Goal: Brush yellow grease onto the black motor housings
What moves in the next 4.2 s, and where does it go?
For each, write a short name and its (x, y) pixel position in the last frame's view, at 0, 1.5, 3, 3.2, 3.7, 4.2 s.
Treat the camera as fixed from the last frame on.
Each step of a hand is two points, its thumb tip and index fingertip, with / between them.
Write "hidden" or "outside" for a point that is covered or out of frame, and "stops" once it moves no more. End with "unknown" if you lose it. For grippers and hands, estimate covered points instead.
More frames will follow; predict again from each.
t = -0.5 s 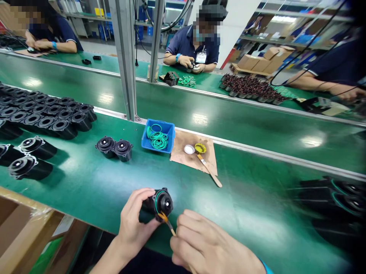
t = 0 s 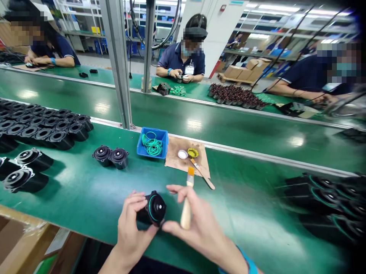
wooden brush with orange bristles: (188, 199) (155, 136) (183, 211) (181, 218) (205, 184) (185, 193)
black motor housing: (152, 209) (273, 174) stops
black motor housing: (119, 158) (156, 199) stops
left hand: (156, 216)/(147, 204) (151, 214)/(157, 183) (157, 208)/(152, 208) (152, 207)/(153, 216) (161, 209)/(147, 186) (162, 209)/(148, 189)
right hand: (164, 224)/(179, 205) (156, 141)/(156, 145) (169, 211)/(167, 215) (173, 219)/(167, 225) (206, 181)/(183, 171) (178, 184)/(181, 199)

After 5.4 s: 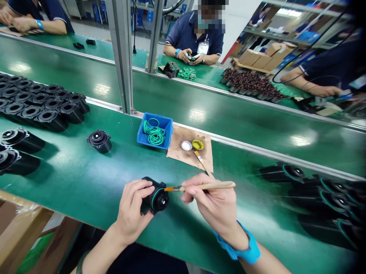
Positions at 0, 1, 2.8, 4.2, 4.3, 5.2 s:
wooden brush with orange bristles: (199, 186) (179, 245) (272, 143) (178, 115) (175, 130) (173, 186)
black motor housing: (155, 197) (153, 199) (283, 169) (274, 169) stops
black motor housing: (100, 141) (100, 141) hidden (145, 175) (146, 174) (149, 178)
green rubber O-ring: (158, 199) (158, 196) hidden (283, 167) stops
green rubber O-ring: hidden hidden hidden hidden (154, 149) (147, 178)
right hand: (183, 184)/(181, 194) (166, 250)/(163, 239) (264, 163)/(261, 155) (165, 123)/(168, 126) (159, 136)/(166, 137) (158, 186)/(153, 180)

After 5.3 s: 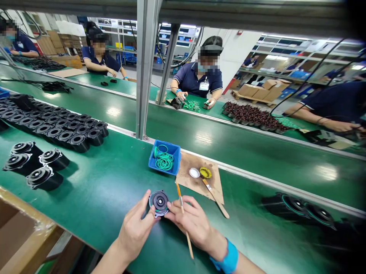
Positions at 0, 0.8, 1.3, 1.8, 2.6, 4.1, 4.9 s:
wooden brush with orange bristles: (184, 219) (209, 195) (191, 204) (188, 200) (194, 200) (198, 209) (204, 211)
black motor housing: (159, 203) (157, 204) (157, 205) (157, 205) (160, 214) (161, 213) (191, 214)
green rubber O-ring: (159, 204) (157, 204) (157, 205) (157, 205) (163, 216) (160, 212) (186, 211)
left hand: (152, 212)/(156, 211) (156, 215)/(151, 194) (157, 215)/(152, 198) (157, 216)/(152, 198) (154, 216)/(156, 206) (159, 223)/(155, 203) (175, 226)/(168, 204)
right hand: (174, 216)/(165, 214) (208, 190)/(187, 177) (182, 198)/(186, 207) (176, 198)/(182, 205) (179, 198)/(181, 209) (179, 220)/(186, 214) (185, 227)/(198, 215)

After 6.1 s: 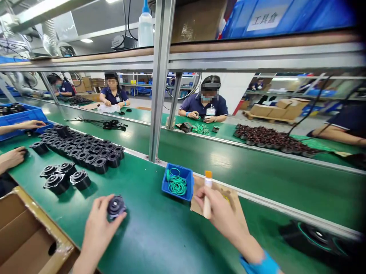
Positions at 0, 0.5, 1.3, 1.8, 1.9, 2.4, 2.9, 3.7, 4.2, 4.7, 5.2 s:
wooden brush with orange bristles: (208, 195) (185, 179) (184, 238) (189, 261) (188, 262) (211, 219) (195, 230) (192, 225) (197, 230) (193, 241) outside
black motor housing: (116, 207) (163, 235) (164, 234) (164, 233) (164, 234) (162, 235) (162, 236) (165, 244) (163, 239) (163, 237) (161, 237)
green rubber O-ring: hidden hidden (164, 234) (164, 235) (164, 235) (162, 235) (162, 236) (166, 244) (167, 244) (168, 241) (167, 237)
left hand: (122, 210)/(114, 197) (158, 249)/(155, 215) (163, 251)/(158, 231) (157, 241)/(160, 254) (155, 243)/(160, 255) (166, 253)/(157, 219) (166, 253)/(158, 225) (170, 258)/(161, 228) (155, 241)/(161, 232) (153, 239)/(162, 230) (155, 243)/(159, 227)
right hand: (196, 196)/(199, 201) (182, 183)/(181, 184) (169, 249)/(168, 233) (180, 259)/(173, 267) (180, 259)/(171, 266) (204, 212)/(185, 204) (189, 217)/(187, 237) (184, 220)/(182, 241) (188, 225)/(185, 249) (181, 234)/(179, 255) outside

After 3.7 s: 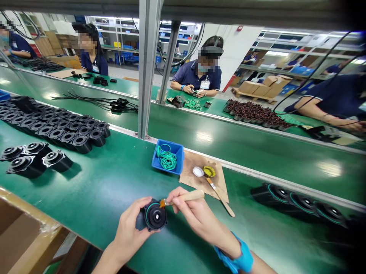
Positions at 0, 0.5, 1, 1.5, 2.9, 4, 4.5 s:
wooden brush with orange bristles: (182, 199) (187, 204) (184, 215) (177, 253) (229, 192) hidden (166, 158)
black motor housing: (154, 215) (153, 212) (152, 211) (150, 211) (216, 195) (252, 188) (252, 188)
black motor housing: (57, 161) (57, 161) (57, 161) (57, 161) hidden (76, 171) (148, 208)
green rubber O-ring: (156, 216) (156, 217) (158, 214) (156, 210) (221, 196) (258, 185) (258, 185)
left hand: (159, 226)/(151, 202) (145, 215)/(151, 206) (142, 213)/(152, 205) (145, 216)/(149, 202) (185, 231)/(172, 197) (84, 173)/(76, 160) (147, 219)/(146, 191)
right hand: (174, 197)/(171, 214) (179, 201)/(174, 221) (172, 211)/(169, 228) (167, 251)/(162, 254) (212, 207)/(221, 189) unknown

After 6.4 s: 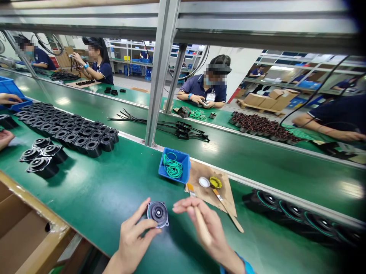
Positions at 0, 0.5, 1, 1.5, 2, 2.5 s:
wooden brush with orange bristles: (198, 215) (187, 210) (184, 204) (179, 199) (192, 210) (186, 227)
black motor housing: (157, 215) (157, 215) (158, 215) (160, 221) (164, 227) (163, 224)
green rubber O-ring: (157, 215) (157, 215) (158, 215) (160, 221) (168, 228) (168, 228)
left hand: (156, 225)/(155, 223) (162, 228)/(151, 204) (161, 228)/(153, 206) (165, 236)/(155, 209) (169, 235)/(161, 218) (169, 232)/(165, 216)
right hand: (187, 209)/(179, 208) (180, 202)/(180, 212) (176, 198)/(177, 207) (172, 196)/(171, 208) (181, 207)/(183, 222) (173, 225)/(173, 233)

